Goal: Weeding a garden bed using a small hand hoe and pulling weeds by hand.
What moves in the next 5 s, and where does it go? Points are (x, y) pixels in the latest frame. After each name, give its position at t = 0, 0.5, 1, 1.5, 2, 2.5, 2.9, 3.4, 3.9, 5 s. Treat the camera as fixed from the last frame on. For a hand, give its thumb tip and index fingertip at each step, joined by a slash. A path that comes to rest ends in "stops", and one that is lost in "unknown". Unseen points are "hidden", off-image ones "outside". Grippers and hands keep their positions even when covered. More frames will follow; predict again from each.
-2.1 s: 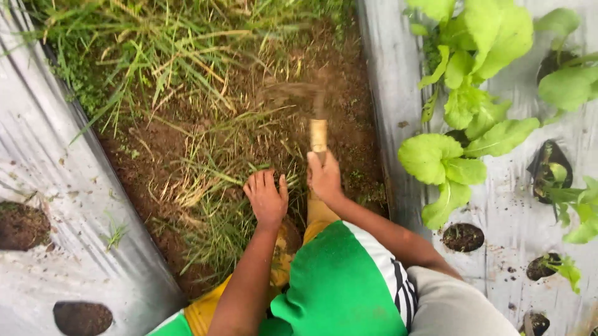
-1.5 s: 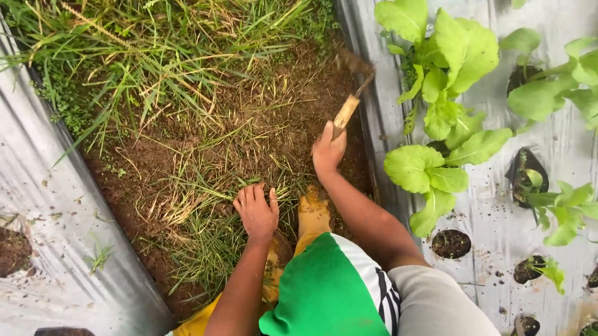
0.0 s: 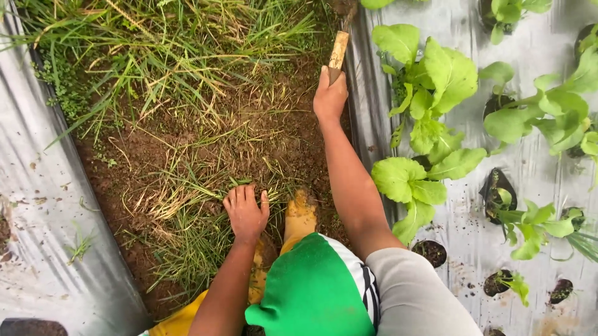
small hand hoe with wooden handle: (341, 39) (333, 126) (346, 96) (340, 98) (341, 109) (293, 213) (294, 203) (337, 83) (323, 75) (301, 207)
left hand: (263, 192)/(254, 188) (263, 191)/(253, 187) (263, 193)/(253, 189) (262, 193)/(253, 190) (262, 193)/(254, 190) (269, 205)/(257, 184) (260, 194)/(261, 189) (269, 207)/(258, 194) (266, 211)/(259, 199) (280, 216)/(256, 200)
right hand: (327, 70)/(328, 79) (318, 148)/(315, 154) (326, 123)/(325, 128) (329, 130)/(341, 129) (327, 136)/(328, 139) (305, 227)/(311, 213) (315, 215)/(317, 199) (336, 111)/(325, 134) (314, 98)/(307, 115) (306, 228)/(316, 219)

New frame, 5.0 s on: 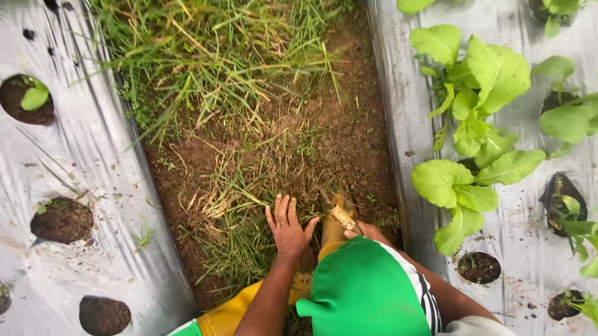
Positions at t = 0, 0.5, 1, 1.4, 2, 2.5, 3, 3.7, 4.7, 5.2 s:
small hand hoe with wooden handle: (337, 211) (351, 206) (343, 78) (376, 74) (333, 91) (357, 93) (319, 114) (328, 98) (381, 98) (362, 95)
left hand: (317, 217)/(294, 200) (287, 203)/(281, 200) (308, 210)/(282, 198) stops
right hand: (343, 232)/(353, 224) (351, 220)/(354, 206) (329, 102)/(322, 111) (344, 103)/(336, 104) (329, 120)/(323, 127) (340, 119)/(333, 125) (315, 142)/(309, 152) (322, 128)/(319, 135) (354, 126)/(351, 126) (339, 124)/(329, 131)

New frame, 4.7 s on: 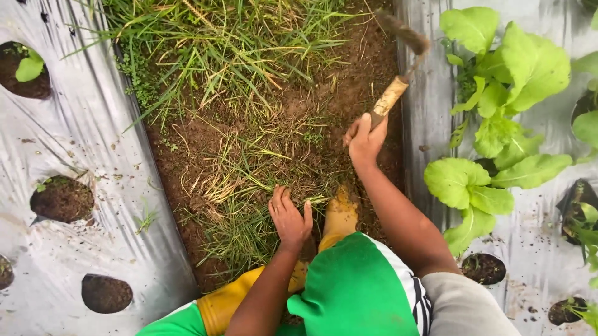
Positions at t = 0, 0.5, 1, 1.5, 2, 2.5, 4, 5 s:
small hand hoe with wooden handle: (398, 85) (378, 81) (384, 79) (377, 72) (332, 85) (318, 190) (375, 192) (370, 202)
pile of pulled grass weeds: (245, 211) (245, 211) (245, 211) (245, 211) (245, 211) (245, 211) (259, 215) (253, 210)
left hand: (308, 199)/(289, 188) (307, 199)/(289, 187) (307, 198)/(291, 187) (307, 199)/(290, 188) (307, 199)/(289, 187) (291, 188)/(273, 176) (327, 219)/(280, 180) (270, 204)/(274, 181)
right hand: (366, 115)/(362, 114) (350, 111)/(339, 118) (352, 108)/(334, 127) (348, 106)/(331, 122) (328, 116)/(321, 134) (330, 208)/(348, 218) (382, 221)/(391, 238) (366, 226)/(377, 233)

